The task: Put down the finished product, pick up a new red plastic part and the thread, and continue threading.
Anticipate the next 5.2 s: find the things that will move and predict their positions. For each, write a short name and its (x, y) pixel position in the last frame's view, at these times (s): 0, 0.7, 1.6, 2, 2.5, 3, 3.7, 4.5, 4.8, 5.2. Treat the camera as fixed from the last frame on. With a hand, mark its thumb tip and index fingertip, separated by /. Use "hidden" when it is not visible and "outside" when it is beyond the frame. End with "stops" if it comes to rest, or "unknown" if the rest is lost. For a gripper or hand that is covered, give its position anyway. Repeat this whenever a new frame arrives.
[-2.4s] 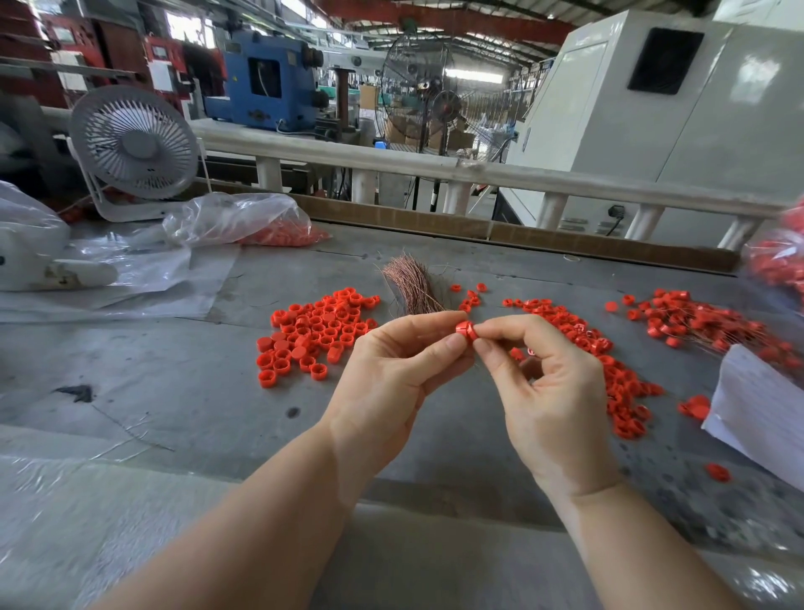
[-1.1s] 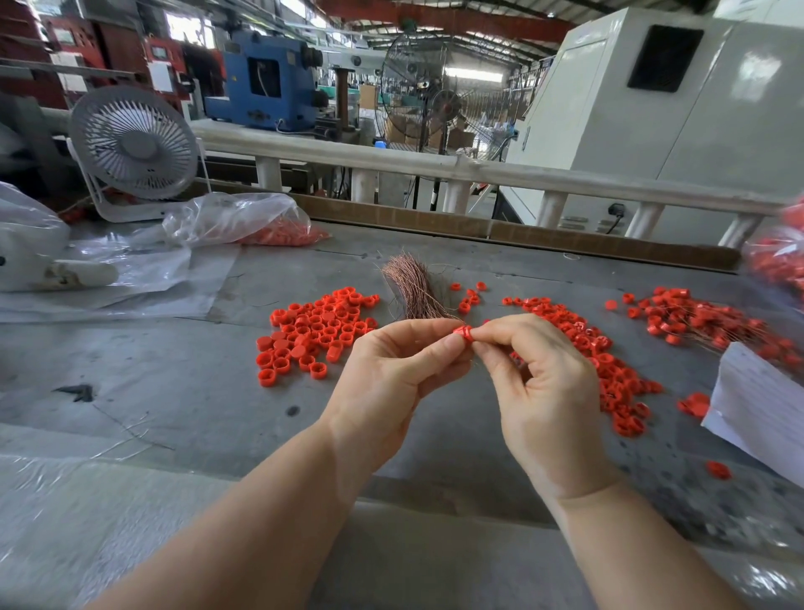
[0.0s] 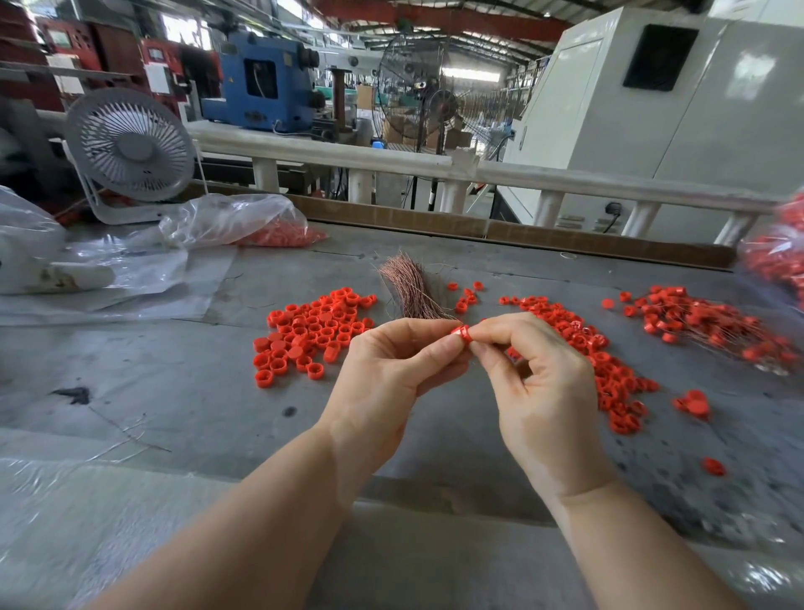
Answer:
red plastic cap: (462, 333) (462, 329) (463, 332) (461, 336) (459, 339) (454, 334) (459, 334) (447, 328) (446, 333) (449, 336)

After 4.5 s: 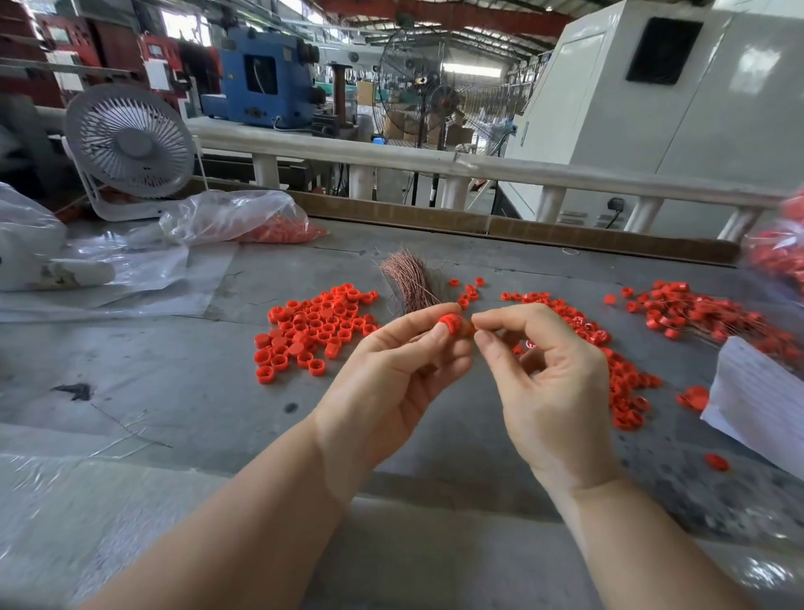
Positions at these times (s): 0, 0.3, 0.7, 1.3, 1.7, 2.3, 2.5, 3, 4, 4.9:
red plastic cap: (448, 323) (448, 328) (451, 332) (458, 338) (450, 329) (458, 325) (461, 325) (465, 326) (462, 324) (468, 320)
thin copper wire thread: (466, 322) (466, 325) (469, 326) (474, 329) (469, 326) (492, 344) (451, 456) (507, 345) (534, 456) (503, 341)
left hand: (453, 335)/(472, 313) (455, 336)/(473, 322) (456, 341)/(476, 324) (459, 341)/(479, 329) (453, 333)/(470, 326) (459, 332)/(470, 317) (462, 336)/(473, 323) (466, 339)/(474, 321) (455, 336)/(475, 316) (461, 332)/(478, 314)
right hand: (477, 327)/(470, 318) (476, 328)/(467, 326) (463, 338)/(455, 326) (486, 323)/(474, 317) (513, 313)/(526, 284) (450, 332)/(453, 326) (455, 332)/(455, 332) (461, 332)/(457, 329) (462, 328)/(454, 318) (465, 323)/(458, 326)

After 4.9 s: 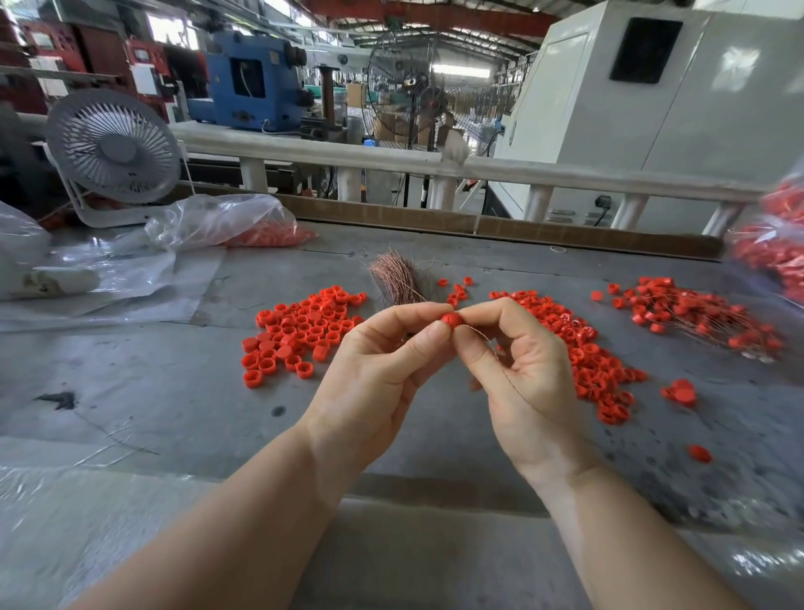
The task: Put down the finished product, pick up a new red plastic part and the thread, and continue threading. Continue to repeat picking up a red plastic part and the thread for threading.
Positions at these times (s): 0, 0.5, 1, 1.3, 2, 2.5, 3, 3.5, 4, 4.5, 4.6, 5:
red plastic cap: (451, 319) (449, 324) (444, 322) (425, 322) hidden hidden hidden hidden (429, 362) (451, 359) stops
thin copper wire thread: (486, 340) (491, 341) (492, 335) (462, 390) (441, 333) (497, 373) (501, 354) (437, 342) hidden hidden hidden hidden
left hand: (445, 332)/(461, 313) (449, 333)/(458, 320) (442, 333)/(460, 322) (424, 319)/(435, 314) (424, 329)/(437, 331) (429, 341)/(423, 321) (415, 340)/(407, 336) (425, 337)/(429, 344) (428, 340)/(439, 347) (430, 363)/(441, 359) (446, 381)/(452, 373) (450, 382)/(454, 373)
right hand: (448, 323)/(442, 325) (449, 328)/(442, 334) (447, 328)/(437, 331) (471, 305)/(447, 329) (466, 317)/(452, 338) (454, 338)/(451, 341) (452, 355)/(449, 365) (440, 355)/(429, 327) (446, 353)/(436, 341) (447, 383)/(434, 377) (450, 383)/(437, 374) (455, 386)/(435, 379)

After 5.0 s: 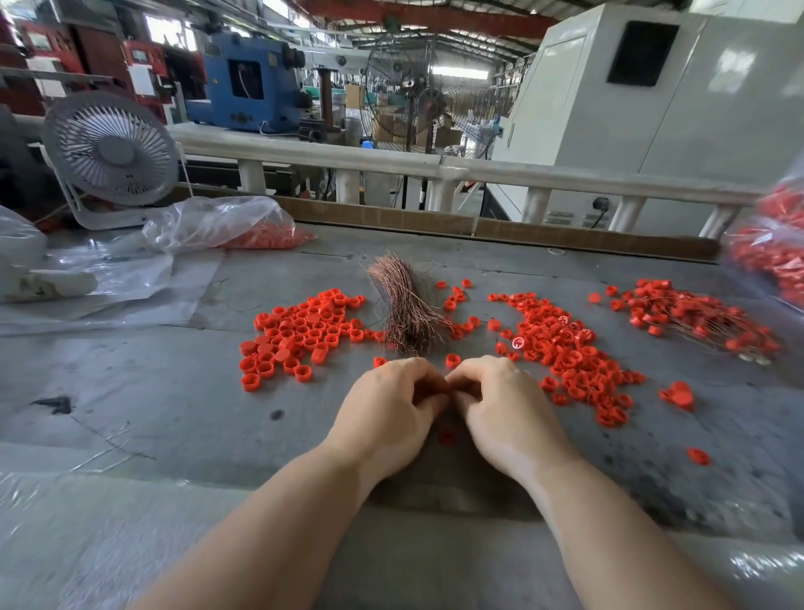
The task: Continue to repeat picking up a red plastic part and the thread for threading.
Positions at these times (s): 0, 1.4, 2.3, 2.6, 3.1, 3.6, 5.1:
left hand: (448, 385)/(452, 376) (417, 367)/(425, 364) (417, 363)/(421, 350) (420, 364)/(427, 359) (424, 363)/(430, 361) (436, 361)/(442, 359) (420, 356)/(424, 362)
right hand: (453, 389)/(434, 381) (489, 359)/(468, 314) (479, 386)/(441, 370) (445, 388)/(439, 389) (448, 382)/(441, 385) (446, 363)/(442, 365) (441, 368)/(434, 372)

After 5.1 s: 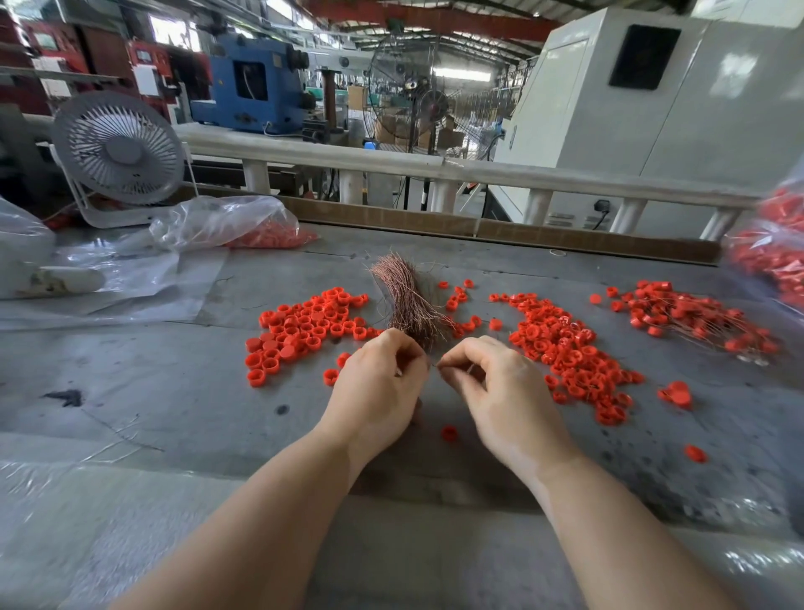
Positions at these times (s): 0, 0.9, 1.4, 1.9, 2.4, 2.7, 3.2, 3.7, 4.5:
thin copper wire thread: (436, 366) (447, 356) (452, 352) (443, 356) (449, 341) (449, 339) (448, 342) stops
left hand: (422, 354)/(427, 359) (420, 370)/(425, 374) (437, 343)/(438, 346) (433, 352)/(443, 347) (438, 338)/(446, 343) (441, 342)/(450, 345) (442, 346)/(447, 345) (439, 340)/(446, 343) (442, 340)/(447, 337)
right hand: (443, 365)/(437, 369) (454, 366)/(454, 372) (460, 350)/(456, 356) (446, 361)/(440, 363) (446, 348)/(444, 355) (454, 345)/(448, 342) (455, 345)/(446, 347) (451, 344)/(444, 349) (459, 347)/(449, 348)

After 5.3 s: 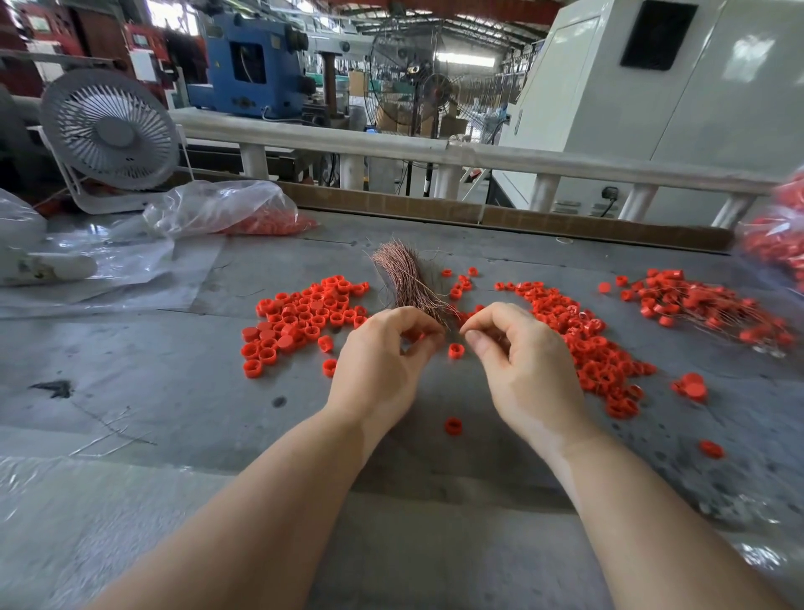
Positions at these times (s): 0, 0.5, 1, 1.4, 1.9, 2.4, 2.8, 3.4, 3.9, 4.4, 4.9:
thin copper wire thread: (457, 331) (454, 332) (453, 329) (454, 328) (453, 324) (468, 314) (467, 314) (460, 316) stops
red plastic cap: (412, 335) hidden hidden hidden hidden (437, 325) (443, 317) (444, 312) (444, 315) stops
left hand: (441, 336)/(446, 336) (442, 330)/(447, 335) (440, 329)/(446, 342) (437, 322)/(440, 349) (437, 315)/(447, 334) (443, 332)/(459, 312) (444, 330)/(457, 302) (445, 320)/(454, 299) (447, 331)/(449, 304) (449, 335)/(452, 305) (446, 335)/(454, 309)
right hand: (468, 332)/(461, 339) (466, 334)/(459, 339) (468, 329)/(463, 334) (467, 325)/(463, 332) (464, 325)/(459, 328) (480, 314)/(475, 316) (479, 312)/(471, 314) (475, 314)/(463, 315) (475, 316)/(463, 315) (466, 319)/(455, 318) (467, 323)/(458, 322)

